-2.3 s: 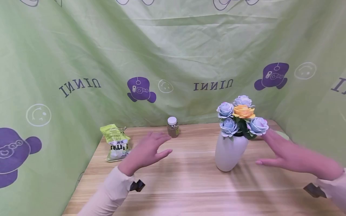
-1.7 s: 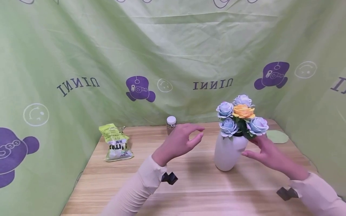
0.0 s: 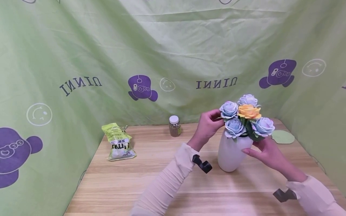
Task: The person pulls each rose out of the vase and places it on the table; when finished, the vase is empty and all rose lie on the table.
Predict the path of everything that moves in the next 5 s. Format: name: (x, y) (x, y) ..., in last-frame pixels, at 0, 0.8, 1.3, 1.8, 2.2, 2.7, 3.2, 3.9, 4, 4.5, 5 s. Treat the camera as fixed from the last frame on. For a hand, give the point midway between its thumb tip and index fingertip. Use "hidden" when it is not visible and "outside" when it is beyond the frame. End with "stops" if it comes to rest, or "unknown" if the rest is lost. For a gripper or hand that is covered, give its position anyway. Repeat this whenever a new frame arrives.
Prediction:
light blue rose: (229, 110) (228, 107) (227, 106) (226, 104) (226, 103) (225, 97) (221, 90) (215, 83) (213, 82) (204, 81) (193, 82)
left hand: (228, 118) (230, 114) (229, 113) (228, 111) (227, 110) (227, 104) (224, 97) (219, 89) (217, 88) (209, 84) (200, 85)

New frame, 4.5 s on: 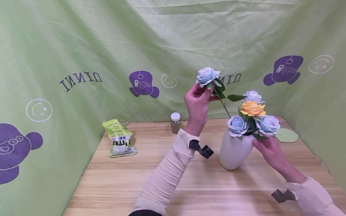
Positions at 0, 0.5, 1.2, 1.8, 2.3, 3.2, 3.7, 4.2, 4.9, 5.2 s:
light blue rose: (208, 77) (196, 78) (181, 82) (174, 83) (171, 85) (164, 87) (176, 94) (189, 109) (194, 120) (196, 125)
left hand: (212, 81) (203, 81) (187, 84) (180, 85) (176, 87) (170, 88) (179, 96) (192, 113) (196, 126) (198, 132)

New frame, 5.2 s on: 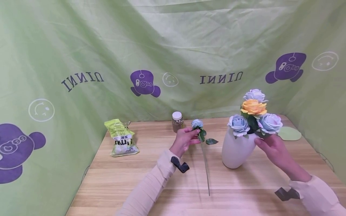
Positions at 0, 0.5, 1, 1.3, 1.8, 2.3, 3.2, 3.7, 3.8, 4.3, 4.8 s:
light blue rose: (197, 124) (201, 133) (201, 136) (202, 138) (205, 141) (207, 142) stops
light blue rose: (238, 125) (238, 125) (238, 125) (238, 125) (238, 125) (238, 125) (238, 125) (238, 125) (238, 125) (239, 124) (236, 117)
left hand: (199, 131) (203, 140) (203, 144) (205, 146) (206, 149) (206, 150) (209, 135) (231, 125) (233, 125) (241, 128) (237, 122)

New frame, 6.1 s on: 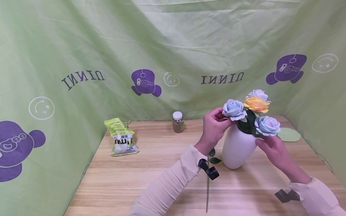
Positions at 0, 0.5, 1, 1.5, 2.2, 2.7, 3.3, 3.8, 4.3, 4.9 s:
light blue rose: (234, 110) (229, 105) (224, 102) (218, 97) (205, 92) (189, 88) (180, 88) (172, 87) (167, 88) (166, 89)
left hand: (235, 115) (232, 110) (229, 106) (224, 100) (212, 95) (197, 92) (187, 90) (179, 88) (173, 88) (172, 92)

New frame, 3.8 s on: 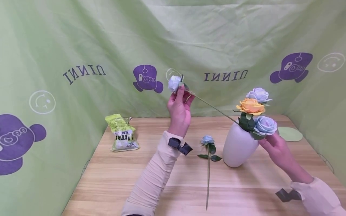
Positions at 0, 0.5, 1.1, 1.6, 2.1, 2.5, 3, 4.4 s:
light blue rose: (175, 83) (169, 85) (168, 86) (180, 92) (190, 103) (195, 115) (198, 126) (197, 134)
left hand: (181, 85) (175, 85) (174, 89) (185, 96) (195, 108) (199, 121) (202, 132) (199, 140)

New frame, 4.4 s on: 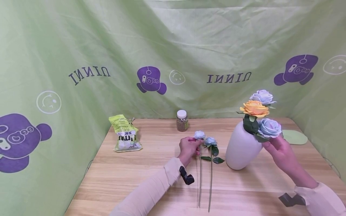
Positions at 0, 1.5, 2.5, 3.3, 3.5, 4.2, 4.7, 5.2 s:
orange rose: (255, 109) (255, 109) (255, 109) (255, 109) (255, 109) (259, 110) (261, 113) (253, 114)
left hand: (202, 142) (200, 146) (199, 131) (240, 117) (246, 117) (252, 114) (257, 119) (254, 117)

